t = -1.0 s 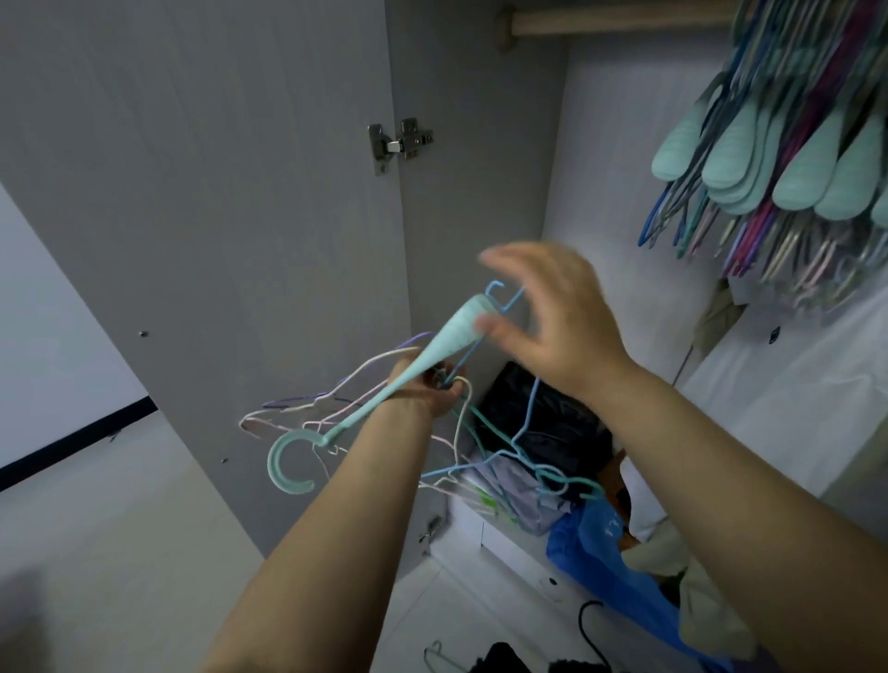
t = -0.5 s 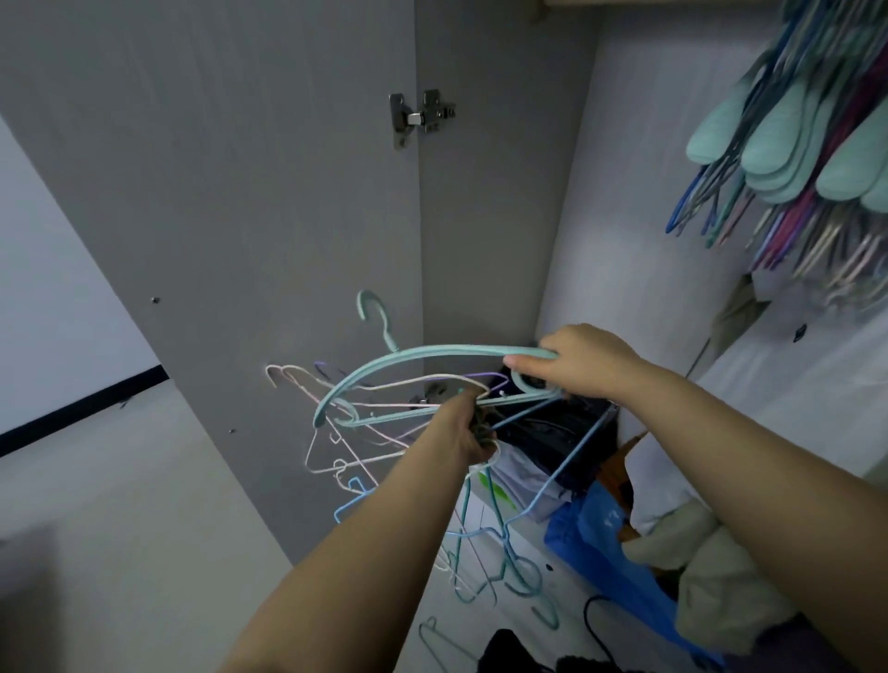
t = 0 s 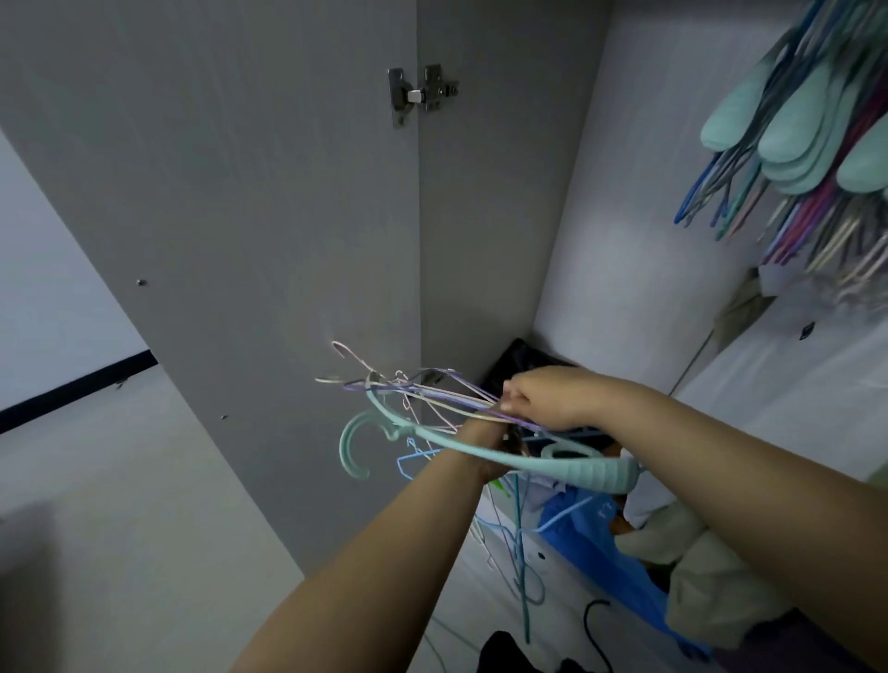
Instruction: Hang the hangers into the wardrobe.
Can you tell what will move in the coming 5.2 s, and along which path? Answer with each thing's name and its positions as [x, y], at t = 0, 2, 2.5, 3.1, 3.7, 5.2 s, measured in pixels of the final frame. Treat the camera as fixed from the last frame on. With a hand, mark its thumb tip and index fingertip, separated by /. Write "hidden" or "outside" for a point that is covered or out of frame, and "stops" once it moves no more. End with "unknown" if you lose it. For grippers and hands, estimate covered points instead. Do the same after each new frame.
wide mint plastic hanger: [479, 451] [430, 231] [437, 256] [445, 284] [440, 248] [414, 293]
thin light blue hanger: [479, 500] [431, 340] [463, 358] [498, 379] [492, 338] [455, 403]
thin purple hanger: [447, 398] hidden [730, 111] hidden hidden hidden
thin off-white hanger: [409, 393] [484, 171] [480, 190] [569, 173] [703, 41] hidden
dark teal hanger: [520, 541] [482, 375] [514, 406] [550, 441] [524, 408] [521, 421]
small pink wire hanger: hidden [500, 272] [509, 300] [520, 330] [511, 317] [524, 370]
large pink wire hanger: hidden [448, 349] [482, 371] [522, 396] [502, 390] [508, 426]
left hand: [539, 410]/[528, 413] [516, 262]/[494, 272] unknown

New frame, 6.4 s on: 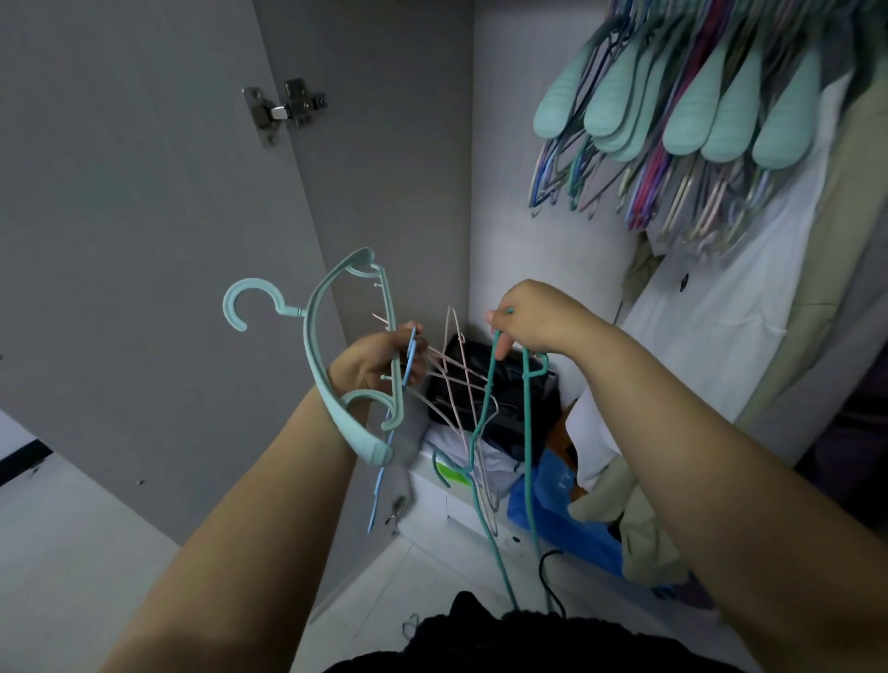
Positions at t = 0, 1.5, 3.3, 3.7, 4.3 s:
wide mint plastic hanger: [347, 340] [343, 264] [328, 290] [321, 333] [309, 369]
thin light blue hanger: [395, 423] [398, 364] [384, 372] [391, 405] [363, 441]
dark teal hanger: [506, 444] [536, 26] [576, 78] [533, 165] [533, 165]
small pink wire hanger: [455, 382] [458, 335] [446, 344] [456, 384] [451, 406]
large pink wire hanger: [469, 437] [483, 402] [467, 412] [476, 447] [426, 493]
cream wire hanger: [451, 423] [458, 363] [445, 365] [445, 391] [433, 436]
left hand: [419, 336]/[415, 336] [416, 237]/[406, 259] [409, 251]/[402, 273] [406, 299]/[410, 302] [402, 343]/[414, 336]
right hand: [486, 312]/[496, 341] [514, 69]/[498, 58] [534, 160]/[577, 133] [417, 342]/[411, 321] [403, 359]/[405, 354]

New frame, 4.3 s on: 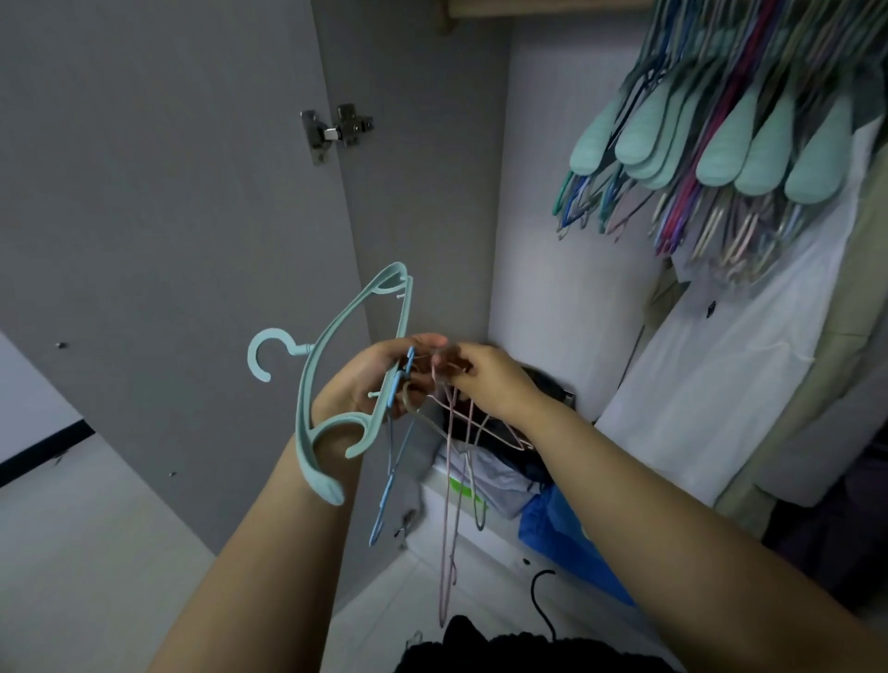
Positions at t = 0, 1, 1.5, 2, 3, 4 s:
wide mint plastic hanger: [347, 372] [345, 381] [337, 385] [340, 409] [308, 436] [306, 434]
thin light blue hanger: [394, 444] [405, 464] [392, 459] [373, 495] [375, 470] [375, 477]
small pink wire hanger: [479, 416] [458, 394] [475, 411] [457, 462] [457, 411] [441, 467]
large pink wire hanger: [451, 500] [527, 428] [537, 412] [542, 430] [542, 448] [513, 435]
cream wire hanger: [461, 444] [451, 415] [468, 425] [443, 473] [444, 432] [413, 454]
left hand: [436, 352]/[447, 347] [412, 355]/[435, 356] [408, 360]/[427, 361] [403, 395]/[415, 405] [371, 397]/[348, 409] [369, 393]/[353, 393]
right hand: [434, 368]/[435, 364] [501, 407]/[490, 411] [524, 368]/[550, 401] [510, 372]/[532, 386] [551, 393]/[559, 425] [508, 373]/[528, 409]

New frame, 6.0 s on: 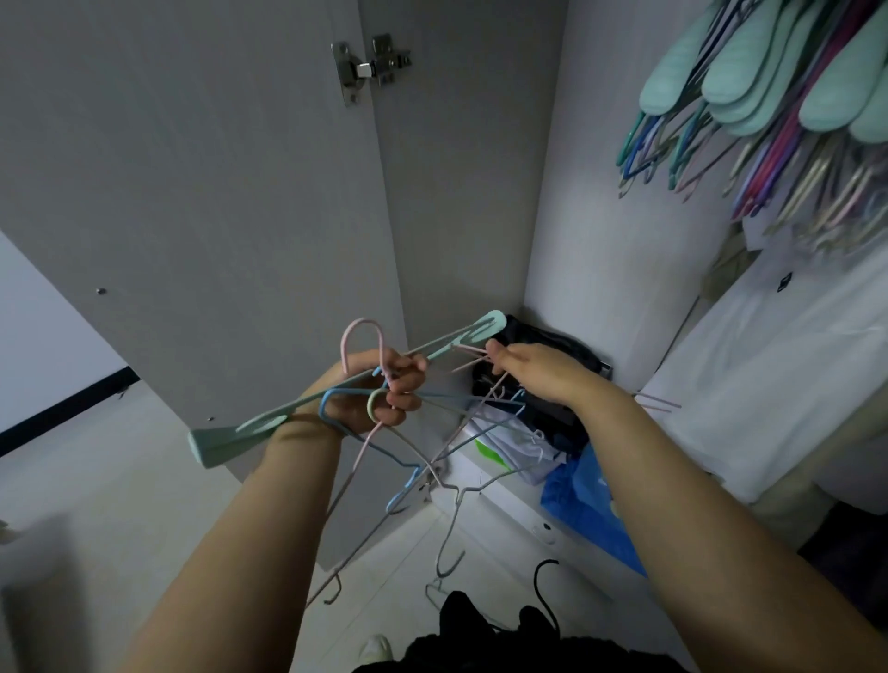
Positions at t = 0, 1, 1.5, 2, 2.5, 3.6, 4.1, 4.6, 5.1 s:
wide mint plastic hanger: [347, 386] [338, 385] [364, 287] [383, 227] [371, 237] [307, 237] [292, 217] [344, 325] [340, 339]
thin light blue hanger: [409, 430] [369, 442] [400, 357] [420, 305] [436, 303] [389, 321] [367, 295] [376, 395] [364, 401]
small pink wire hanger: [555, 382] [514, 368] outside outside [616, 150] stops
large pink wire hanger: [382, 465] [387, 475] [399, 383] [431, 333] [428, 347] [461, 384] [596, 468] [573, 429] [572, 414]
cream wire hanger: [451, 465] [412, 447] [447, 357] [469, 306] [485, 312] [431, 344] [416, 321] [424, 389] [411, 401]
left hand: [406, 371]/[414, 366] [395, 347]/[388, 354] [432, 259]/[431, 263] [456, 195]/[453, 198] [449, 200]/[459, 206] [401, 228]/[419, 234] [388, 200]/[377, 206] [410, 287]/[404, 285] [396, 304]/[386, 306]
right hand: [485, 338]/[494, 377] [543, 316]/[531, 333] [599, 38]/[573, 50] [627, 90]/[609, 89] [518, 226]/[520, 228] [517, 339]/[532, 333] [576, 412]/[586, 389] [608, 392]/[616, 376] [587, 367]/[584, 364]

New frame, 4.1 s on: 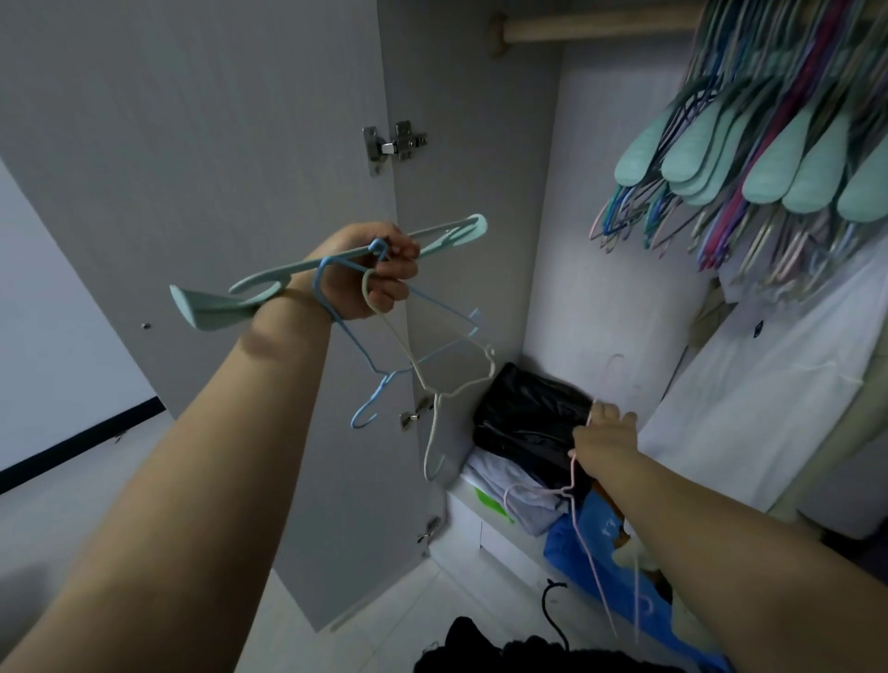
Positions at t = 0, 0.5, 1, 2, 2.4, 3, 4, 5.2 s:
wide mint plastic hanger: [330, 264] [363, 359] [356, 371] [408, 299] [398, 299] [388, 314] [352, 373] [389, 301]
thin light blue hanger: [388, 330] [389, 425] [377, 432] [438, 367] [442, 364] [436, 365] [384, 444] [421, 335]
large pink wire hanger: [597, 506] [572, 466] [571, 451] [619, 91] [642, 119] [606, 201] [606, 201] hidden
cream wire hanger: [430, 354] [434, 420] [421, 434] [481, 378] [483, 369] [452, 338] [461, 425] [526, 157]
left hand: [410, 251]/[402, 256] [423, 327]/[418, 324] [409, 343]/[400, 344] [460, 272]/[456, 274] [462, 269]/[456, 281] [450, 286]/[442, 291] [412, 360]/[408, 367] [453, 287]/[441, 297]
right hand: [575, 450]/[584, 429] [604, 429]/[612, 415] [583, 405]/[581, 403] [588, 158]/[569, 132] [608, 209]/[631, 167] [451, 337]/[459, 308] [506, 348]/[497, 351] [548, 169]/[527, 191]

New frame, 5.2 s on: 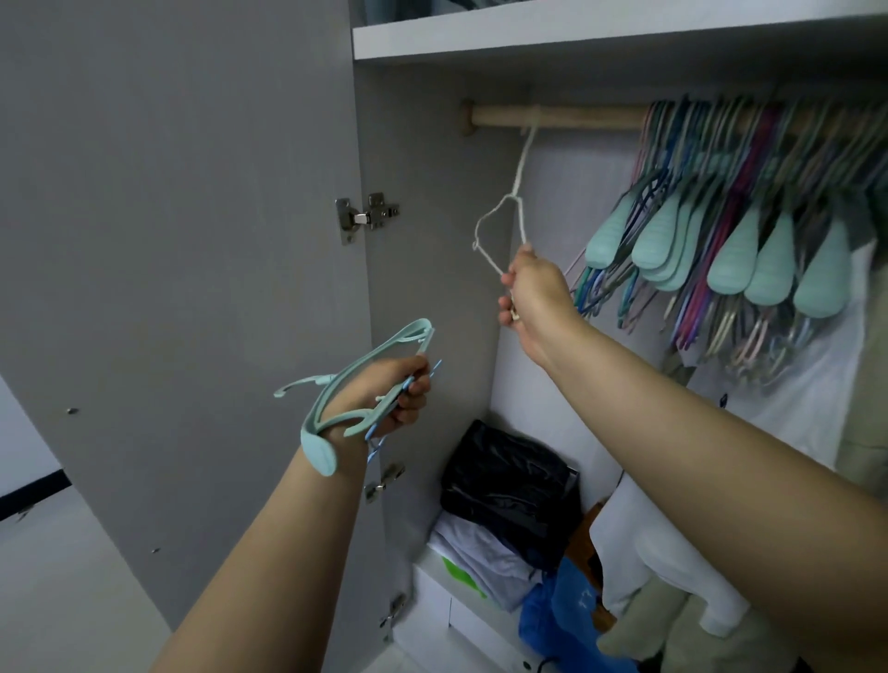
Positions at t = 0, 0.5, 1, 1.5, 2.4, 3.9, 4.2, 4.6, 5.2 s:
wide mint plastic hanger: [364, 382] [397, 340] [420, 384] [458, 420] [490, 283] [593, 220] [593, 220] [593, 220] hidden
thin light blue hanger: [395, 413] [401, 369] [412, 391] [394, 503] [433, 368] [449, 252] [505, 258] [497, 320] [583, 192]
cream wire hanger: [502, 236] [572, 197] [601, 248] [601, 248] [601, 248] hidden hidden hidden hidden
left hand: [429, 360]/[418, 373] [468, 337]/[461, 364] [477, 412]/[466, 423] [435, 439]/[441, 485] [424, 444]/[465, 385] [436, 291]/[445, 240] [436, 312]/[440, 306] [433, 304]/[438, 298] [430, 289]/[434, 297]
right hand: [526, 251]/[507, 271] [577, 208]/[560, 203] [516, 349]/[555, 337] [554, 413]/[571, 436] [495, 290]/[499, 275] [462, 322]/[440, 322] [540, 321]/[522, 319] [522, 345]/[520, 342] [560, 220]/[565, 219]

